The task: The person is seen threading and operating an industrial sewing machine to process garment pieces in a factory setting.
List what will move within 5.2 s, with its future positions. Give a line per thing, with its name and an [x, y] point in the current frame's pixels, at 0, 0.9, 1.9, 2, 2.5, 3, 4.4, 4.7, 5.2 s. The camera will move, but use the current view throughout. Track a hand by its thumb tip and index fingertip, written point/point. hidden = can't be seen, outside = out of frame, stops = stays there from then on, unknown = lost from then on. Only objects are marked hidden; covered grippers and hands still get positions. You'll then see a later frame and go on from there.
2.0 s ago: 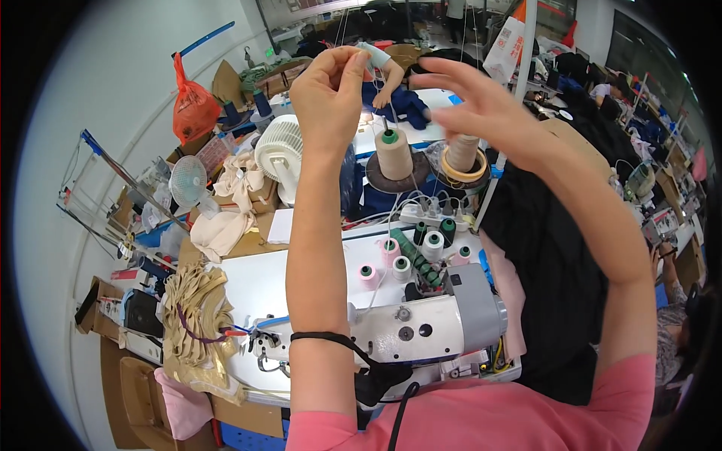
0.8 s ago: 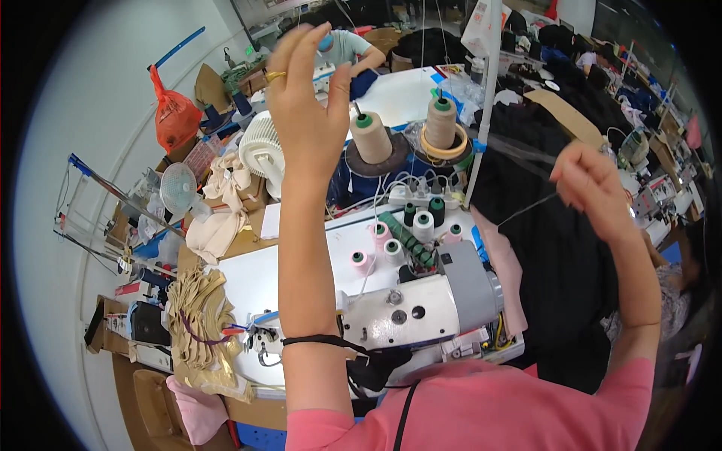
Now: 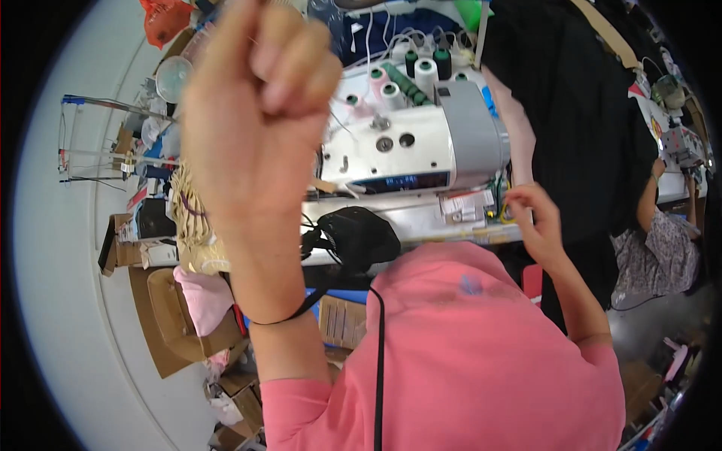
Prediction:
scissors with yellow and green handles: [496, 201] [496, 201] [564, 184] [559, 157] [447, 76] [545, 222] [494, 218] [490, 225] [490, 225]
thin beige thread: [336, 115] hidden [354, 41] [352, 39] [341, 45] hidden hidden hidden hidden
small black bag with strap: [357, 235] [375, 292] [336, 319] [336, 319] [333, 318] [334, 302] [345, 341] [326, 336] [269, 325]
left hand: outside [179, 95]/[215, 53] [372, 88]/[399, 90] [373, 90]/[397, 92] [373, 93]/[393, 94] [335, 277]/[342, 279] [322, 273]/[315, 260] [300, 272]/[294, 263] [249, 278]/[249, 275]
right hand: [511, 210]/[506, 200] [475, 230]/[475, 226] [543, 193]/[541, 163] [538, 172]/[532, 141] [453, 102]/[448, 87] [533, 218]/[535, 215] [497, 214]/[512, 198] [505, 212]/[515, 202] [413, 280]/[415, 279]

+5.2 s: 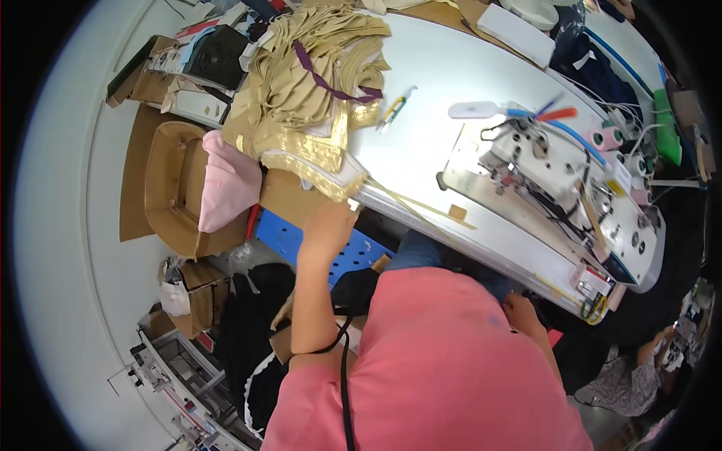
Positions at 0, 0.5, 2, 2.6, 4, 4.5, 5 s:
small black bag with strap: [354, 291] [325, 257] [296, 268] [313, 262] [315, 252] [333, 250] [333, 250]
open cardboard box with pink fabric: [284, 336] [284, 336] [284, 336] [314, 345] [322, 328] hidden hidden
left hand: [355, 216]/[350, 207] [302, 209]/[293, 204] [342, 203]/[345, 198] [291, 323]/[282, 318] [288, 318]/[288, 313] [347, 206]/[354, 201] [433, 153]/[440, 150]
right hand: [507, 304]/[507, 303] [467, 294]/[467, 289] [305, 234]/[315, 241] [336, 167]/[340, 176] [344, 188]/[349, 189] [476, 286]/[482, 279] [478, 270]/[481, 262]

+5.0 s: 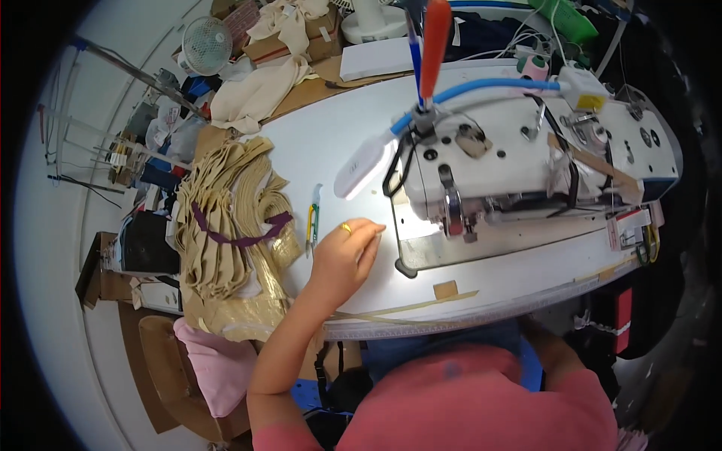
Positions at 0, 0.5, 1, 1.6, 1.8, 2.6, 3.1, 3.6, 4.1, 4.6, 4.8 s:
scissors with yellow and green handles: [648, 242] [648, 242] [648, 242] [648, 242] [648, 242] [648, 237] [644, 235] [653, 220] [643, 209] [649, 215] [649, 215]
left hand: [374, 240]/[378, 231] [431, 260]/[439, 261] [624, 144]/[635, 131] [649, 271]/[681, 273] [629, 224]/[652, 231] [601, 248]/[612, 243] [604, 245]/[615, 242] [604, 245]/[613, 243] [598, 249]/[613, 245] [594, 254]/[613, 246] [594, 255]/[614, 248]
right hand: [514, 306]/[512, 297] [478, 344]/[478, 338] [651, 233]/[644, 225] [694, 208]/[693, 197] [671, 247]/[671, 243] [642, 245]/[649, 237] [642, 247]/[649, 234] [655, 230]/[658, 223] [641, 224]/[645, 220] [623, 227]/[621, 222] [621, 229]/[616, 225]

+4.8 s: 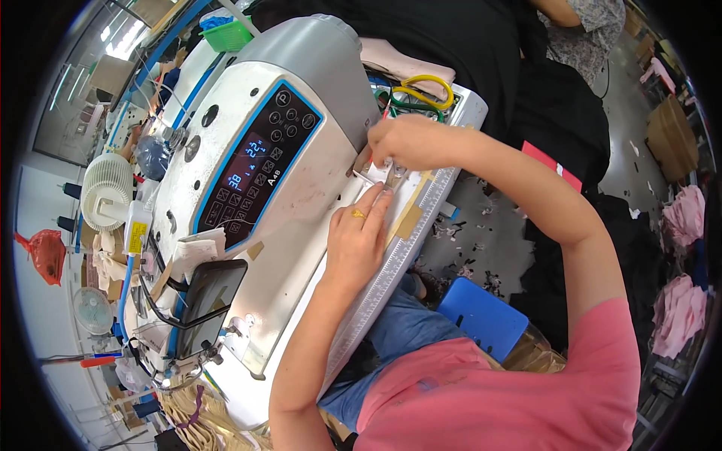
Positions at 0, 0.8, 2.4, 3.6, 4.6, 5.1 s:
small bobbin with white thread: hidden hidden hidden [423, 167] [417, 141] [415, 130]
left hand: [380, 224]/[389, 194] [375, 232]/[382, 197] [92, 270]/[88, 265] [340, 389]/[337, 381] outside outside
right hand: [391, 159]/[382, 163] [440, 109]/[444, 104] [360, 296]/[350, 297] [421, 173]/[422, 167] [414, 161]/[417, 149] [411, 133]/[417, 130]

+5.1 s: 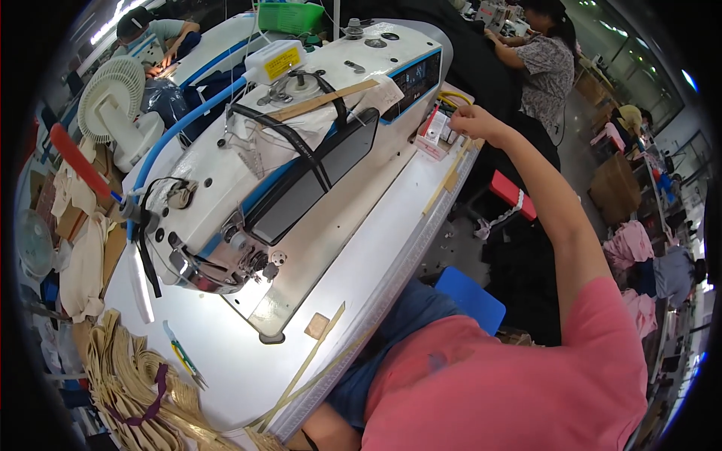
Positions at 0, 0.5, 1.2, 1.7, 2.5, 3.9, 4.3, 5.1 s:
left hand: outside outside [377, 377]/[378, 372] [356, 361]/[351, 354] outside outside outside [383, 352]/[360, 332]
right hand: [452, 127]/[454, 127] [459, 114]/[445, 108] [448, 168]/[443, 179] [396, 246]/[394, 251] [357, 270]/[351, 271] [352, 279]/[348, 278] [353, 279]/[351, 279] [390, 296]/[382, 313]

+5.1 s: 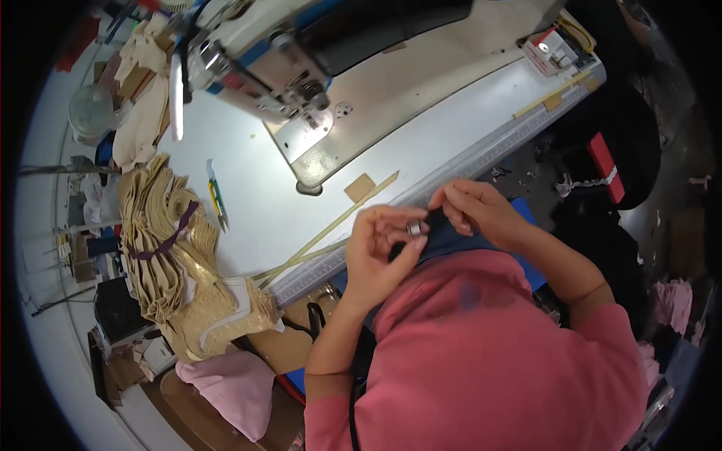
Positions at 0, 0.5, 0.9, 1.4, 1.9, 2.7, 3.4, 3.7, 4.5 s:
small bobbin with white thread: hidden hidden hidden hidden [459, 88] [443, 89] [389, 76] [392, 71] [431, 154]
metal bobbin case: [415, 228] [488, 190] [438, 150] [413, 146] stops
small metal bobbin: hidden [487, 192] [576, 75] [554, 53] stops
left hand: [421, 245]/[404, 211] [478, 203]/[487, 158] [437, 161]/[437, 129] [412, 156]/[414, 135] [369, 145]/[376, 124] [316, 121]/[324, 94] [319, 151]/[327, 126] [318, 157]/[325, 132] [129, 21]/outside
right hand: [451, 187]/[436, 203] [495, 186]/[470, 190] [577, 85]/[566, 80] [507, 62]/[492, 42] [451, 54]/[434, 44] [439, 58]/[414, 42] [337, 75]/[361, 61] [345, 64]/[366, 54] [424, 152]/[422, 169]

